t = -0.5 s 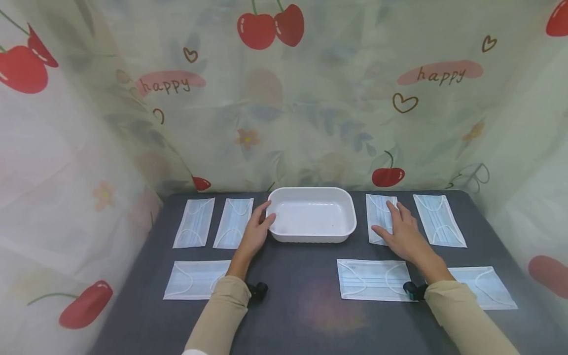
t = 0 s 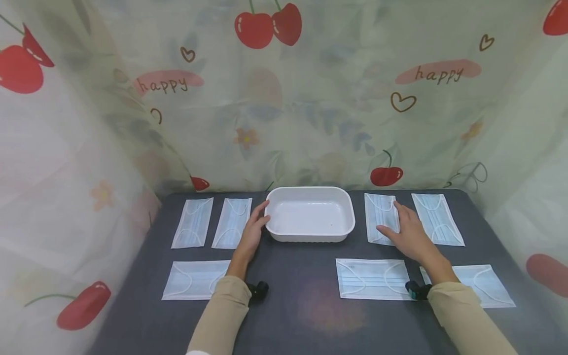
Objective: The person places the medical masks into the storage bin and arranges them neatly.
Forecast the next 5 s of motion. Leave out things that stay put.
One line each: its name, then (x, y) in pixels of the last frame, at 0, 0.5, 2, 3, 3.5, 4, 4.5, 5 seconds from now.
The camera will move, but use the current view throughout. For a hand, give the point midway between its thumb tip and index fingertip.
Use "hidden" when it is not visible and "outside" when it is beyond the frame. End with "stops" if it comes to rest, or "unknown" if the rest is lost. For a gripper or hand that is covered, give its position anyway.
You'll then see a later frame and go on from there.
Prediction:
light blue medical mask: (382, 218) (382, 218) (383, 218) (393, 207) (395, 201) (388, 195) (369, 192) (351, 193)
right hand: (382, 213) (391, 217) (394, 236) (414, 213) (419, 205) (411, 197) (396, 191) (380, 185)

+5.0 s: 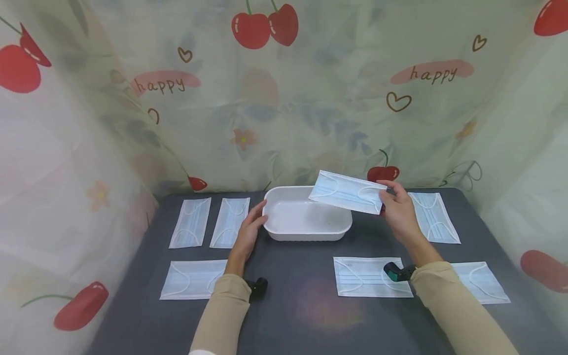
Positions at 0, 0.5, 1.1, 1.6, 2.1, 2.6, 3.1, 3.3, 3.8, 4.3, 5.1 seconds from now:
light blue medical mask: (348, 192) (333, 194) (318, 199) (306, 206) (297, 211) (296, 215) (298, 216) stops
right hand: (376, 184) (360, 181) (343, 184) (328, 186) (318, 191) (314, 196) (312, 200) (313, 201) (317, 206) (334, 212) (359, 226)

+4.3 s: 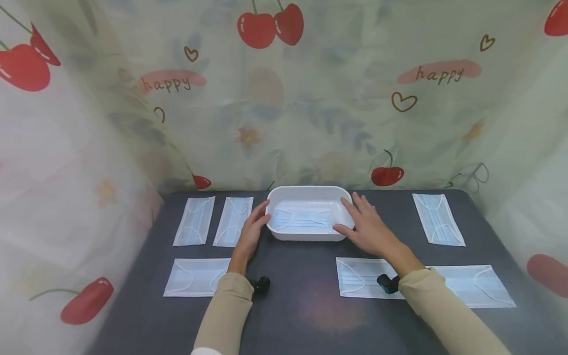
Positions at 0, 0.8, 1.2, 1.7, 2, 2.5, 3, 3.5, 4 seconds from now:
right hand: (337, 212) (363, 227) (375, 236) (379, 245) (383, 250) (385, 254) (387, 266) (383, 262) (381, 251)

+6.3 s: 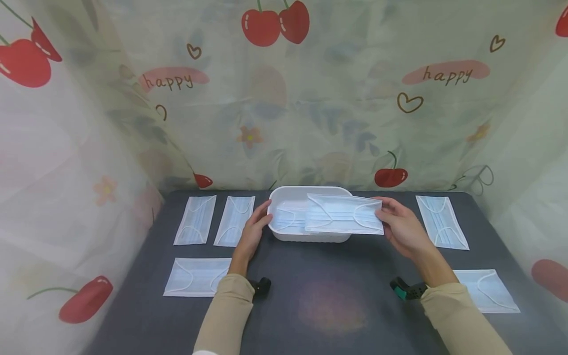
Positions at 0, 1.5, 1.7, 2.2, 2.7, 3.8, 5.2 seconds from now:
light blue medical mask: (344, 214) (306, 208) (303, 209) (301, 212) (304, 215) stops
right hand: (369, 203) (331, 194) (327, 196) (324, 198) (322, 200) (316, 203) (344, 205)

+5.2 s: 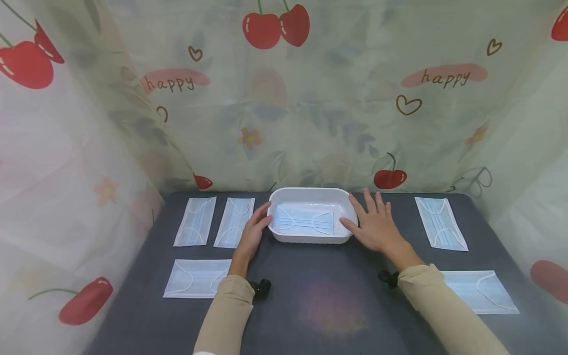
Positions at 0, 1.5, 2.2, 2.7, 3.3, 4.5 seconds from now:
right hand: (344, 206) (390, 213) (413, 220) (428, 224) (438, 231) (454, 232)

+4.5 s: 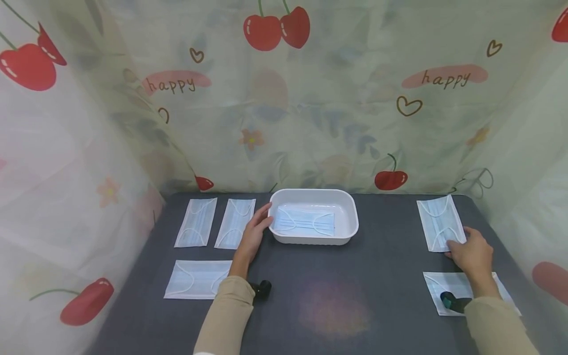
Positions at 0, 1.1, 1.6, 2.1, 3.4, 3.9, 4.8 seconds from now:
light blue medical mask: (441, 224) (431, 219) (423, 217) (418, 208) (384, 199) (362, 199) (329, 202)
right hand: (455, 233) (457, 224) (450, 217) (447, 206) (414, 188) (394, 185) (359, 187)

